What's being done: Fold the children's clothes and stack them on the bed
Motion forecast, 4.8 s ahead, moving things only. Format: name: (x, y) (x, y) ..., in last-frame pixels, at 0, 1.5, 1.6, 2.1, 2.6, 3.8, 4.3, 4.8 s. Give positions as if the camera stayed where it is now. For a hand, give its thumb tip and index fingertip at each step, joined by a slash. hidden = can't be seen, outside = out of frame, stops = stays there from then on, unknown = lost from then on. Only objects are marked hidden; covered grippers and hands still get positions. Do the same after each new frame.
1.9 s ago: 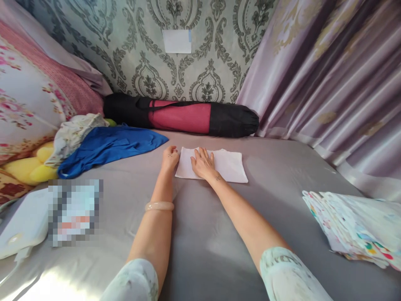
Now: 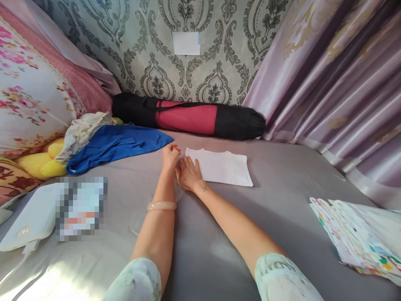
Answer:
left hand: (175, 149)/(178, 145) (195, 155)/(198, 151) (195, 156)/(199, 151) (198, 155)/(199, 152) (199, 156)/(201, 154) (204, 158)/(200, 155) (195, 154)/(196, 151) (195, 154)/(196, 150)
right hand: (177, 169)/(181, 160) (216, 162)/(219, 154) (216, 163)/(218, 156) (224, 159)/(228, 153) (230, 159)/(235, 156) (228, 160)/(227, 154) (234, 158)/(230, 156) (233, 159)/(233, 156)

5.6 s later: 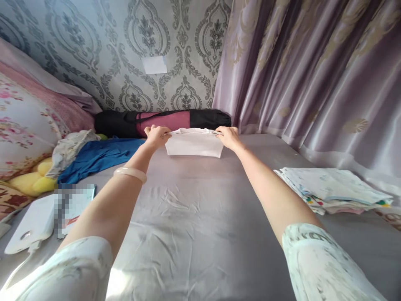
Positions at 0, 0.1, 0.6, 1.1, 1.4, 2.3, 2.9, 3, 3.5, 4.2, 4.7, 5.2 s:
folded white child's top: (194, 142) (194, 143) (194, 164) (195, 168) stops
left hand: (170, 135)/(170, 134) (170, 138)/(170, 136) (167, 168)/(174, 167) (164, 182)/(174, 178) (184, 168)/(185, 167) (194, 167)/(191, 166) (192, 164)/(192, 158) (192, 163)/(192, 158) (186, 161)/(184, 158) (179, 164)/(176, 159) (178, 166)/(175, 160) (174, 169)/(175, 163)
right hand: (217, 135)/(214, 134) (219, 136)/(214, 136) (223, 166)/(215, 165) (226, 180)/(215, 177) (209, 166)/(205, 163) (199, 166)/(197, 164) (195, 165)/(192, 158) (195, 165)/(192, 158) (201, 162)/(201, 156) (211, 161)/(212, 156) stops

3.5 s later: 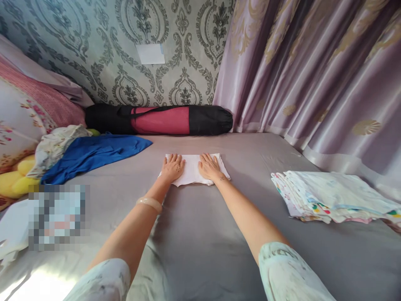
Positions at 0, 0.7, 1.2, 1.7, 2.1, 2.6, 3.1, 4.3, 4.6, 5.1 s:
left hand: (184, 160)/(182, 157) (176, 163)/(173, 158) (175, 165)/(173, 159) (171, 168)/(172, 162) (169, 170)/(173, 162) (169, 171)/(174, 164) (155, 166)/(159, 159) (154, 167)/(158, 160) (154, 166)/(157, 160) (157, 167)/(161, 159)
right hand: (200, 162)/(200, 155) (210, 161)/(212, 155) (209, 160)/(211, 153) (207, 161)/(210, 156) (195, 163)/(197, 156) (192, 165)/(195, 158) (179, 163)/(183, 157) (167, 162)/(169, 156) (161, 163)/(164, 157) (171, 159)/(175, 154)

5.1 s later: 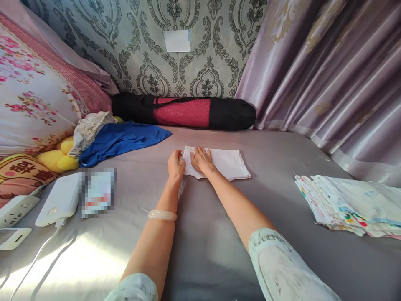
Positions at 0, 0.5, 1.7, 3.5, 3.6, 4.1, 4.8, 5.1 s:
folded white child's top: (214, 163) (214, 163) (214, 163) (218, 166) (222, 168) (311, 185) outside outside
left hand: (178, 159)/(182, 152) (184, 158)/(187, 153) (209, 169)/(207, 160) unknown
right hand: (191, 152)/(194, 148) (206, 153)/(211, 149) (216, 167)/(215, 158) (240, 162)/(240, 164) (242, 162)/(242, 163) (323, 166)/(323, 165) outside outside

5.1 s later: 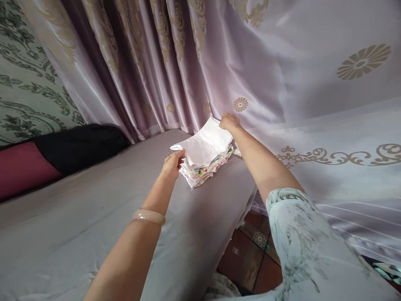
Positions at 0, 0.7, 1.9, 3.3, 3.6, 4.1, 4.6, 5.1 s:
folded white child's top: (204, 144) (203, 152) stops
left hand: (187, 150)/(183, 154) (194, 164)/(187, 169) (204, 178)/(208, 165) (80, 227)/(80, 219) (80, 227)/(80, 219) (80, 227)/(80, 219) (84, 225)/(83, 216) (75, 227)/(76, 218)
right hand: (222, 125)/(223, 121) (224, 136)/(222, 133) unknown

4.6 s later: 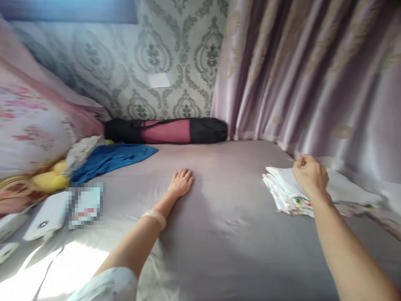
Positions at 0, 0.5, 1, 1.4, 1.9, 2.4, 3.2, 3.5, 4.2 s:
blue child's T-shirt: (112, 159) (112, 159) (112, 159) (112, 159) (119, 155) (122, 155) (137, 153) (153, 153) (194, 150)
left hand: (192, 178)/(191, 172) (189, 176)/(189, 171) (183, 175)/(183, 173) (146, 164)/(150, 163) (91, 170)/(91, 166) (98, 169)/(95, 167) (139, 143)/(138, 141) (162, 139)/(162, 139) (202, 134)/(202, 122)
right hand: (297, 162)/(297, 157) (207, 171)/(204, 170) (192, 172)/(191, 172) (191, 172)/(191, 173) (191, 173)/(191, 173) (191, 172)/(191, 174) (191, 173)/(190, 174) (191, 173)/(189, 174) (197, 162)/(197, 160)

